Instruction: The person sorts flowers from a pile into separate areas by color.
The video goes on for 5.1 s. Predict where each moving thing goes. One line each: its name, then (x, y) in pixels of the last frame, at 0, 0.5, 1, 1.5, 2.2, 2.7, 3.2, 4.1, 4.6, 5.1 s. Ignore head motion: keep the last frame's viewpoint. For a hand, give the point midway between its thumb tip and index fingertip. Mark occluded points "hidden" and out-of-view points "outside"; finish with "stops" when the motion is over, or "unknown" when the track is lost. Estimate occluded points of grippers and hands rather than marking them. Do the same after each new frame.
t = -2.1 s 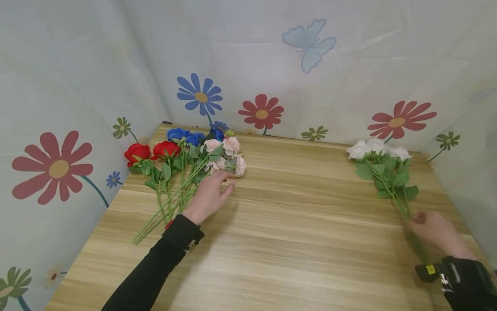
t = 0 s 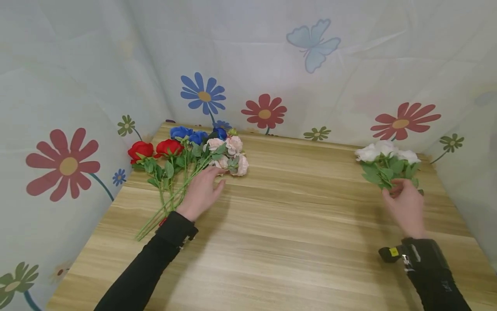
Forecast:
red rose: (157, 179) (157, 179) (157, 179) (157, 179) (157, 181) (156, 175) (166, 151) (196, 142) (225, 148) (256, 156)
left hand: (230, 175) (222, 173) (195, 176) (167, 191) (168, 202) (171, 199) (169, 177) (197, 169) (226, 172) (255, 179)
right hand: (389, 185) (341, 174) (300, 170) (260, 175) (247, 183) (246, 184) (249, 183) (268, 181) (281, 184) (300, 185)

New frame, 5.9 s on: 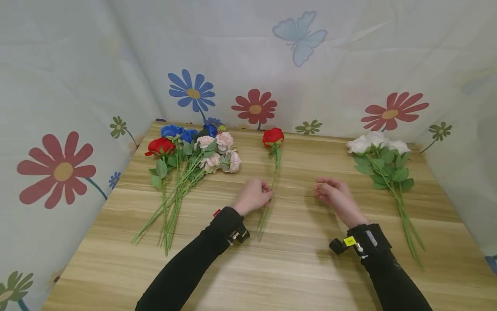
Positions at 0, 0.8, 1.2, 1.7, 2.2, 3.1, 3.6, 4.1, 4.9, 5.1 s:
left hand: (276, 192) (265, 191) (252, 190) (240, 190) (230, 190) (177, 191) (174, 198) (172, 198) (185, 205) (187, 202)
right hand: (318, 182) (288, 195) (281, 195) (280, 189) (278, 187) (270, 175) (259, 179) (258, 180) stops

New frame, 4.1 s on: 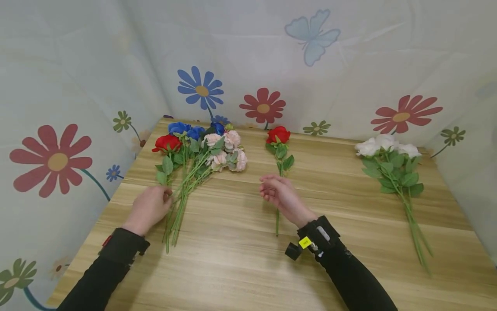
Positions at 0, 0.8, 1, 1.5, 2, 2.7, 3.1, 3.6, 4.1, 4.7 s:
pink flower sprig: (206, 156) (206, 157) (208, 155) (224, 150) (259, 146) (280, 150) (287, 151) (308, 158) (329, 161) (334, 171)
left hand: (178, 195) (190, 202) (193, 200) (213, 197) (247, 200) (271, 202) (267, 195) (253, 180) (249, 180) (258, 185)
right hand: (265, 180) (264, 182) (264, 183) (265, 182) (262, 181) (268, 181) (277, 182) (301, 185) (326, 188) (334, 195)

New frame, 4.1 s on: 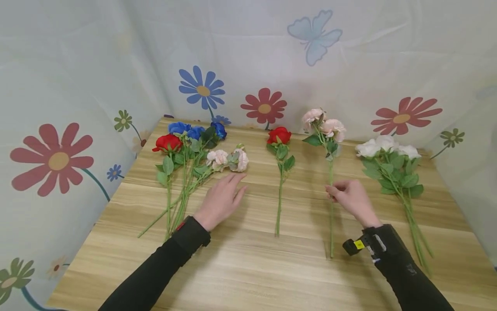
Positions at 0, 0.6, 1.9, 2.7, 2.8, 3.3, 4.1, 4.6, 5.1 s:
pink flower sprig: (331, 162) (335, 172) stops
left hand: (251, 180) (259, 186) (282, 209) (266, 198) (259, 196) (224, 191) (193, 192) (192, 196) (189, 198)
right hand: (327, 188) (335, 195) (338, 199) (318, 180) (310, 178) (281, 174) (256, 180) stops

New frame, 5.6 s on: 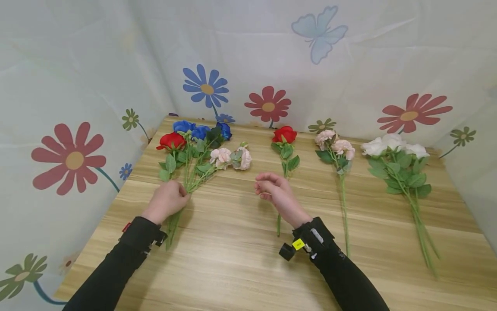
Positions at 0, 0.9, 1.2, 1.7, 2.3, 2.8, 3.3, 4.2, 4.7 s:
bright blue rose: (194, 161) (193, 159) (198, 162) (187, 151) (198, 152) (213, 161) (216, 170) (218, 172) (225, 170)
dark blue rose: (207, 155) (207, 155) (209, 153) (211, 155) (217, 154) (221, 156) (223, 157) (211, 153) (194, 140)
left hand: (191, 197) (189, 192) (193, 185) (188, 175) (195, 178) (205, 184) (217, 188) (202, 182) (198, 174)
right hand: (261, 180) (262, 182) (261, 182) (261, 181) (258, 183) (244, 186) (223, 197) (223, 200) (230, 198)

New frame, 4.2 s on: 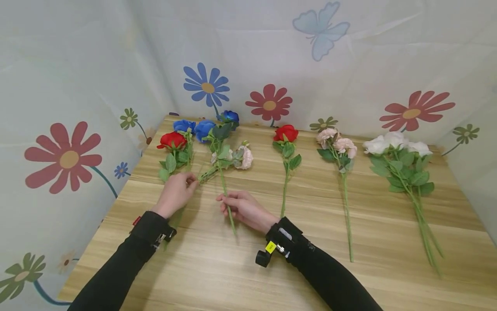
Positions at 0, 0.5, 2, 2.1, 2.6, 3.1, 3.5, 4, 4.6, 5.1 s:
bright blue rose: (220, 171) (227, 169) (250, 170) (247, 170) (245, 171) (242, 171) stops
dark blue rose: (212, 152) (195, 139) (190, 155) (187, 155) (185, 155) (184, 155) (185, 155) (186, 155) (186, 154) (207, 146)
bunch of red, blue and pink flowers: (189, 168) (189, 168) (181, 168) (177, 169) stops
left hand: (204, 181) (199, 174) (183, 192) (180, 193) (175, 194) (176, 193) (176, 193) (181, 191) (185, 187) (202, 186)
right hand: (224, 199) (232, 198) (248, 199) (245, 200) (249, 201) (244, 199) (249, 195) (262, 191) (270, 189) (275, 190)

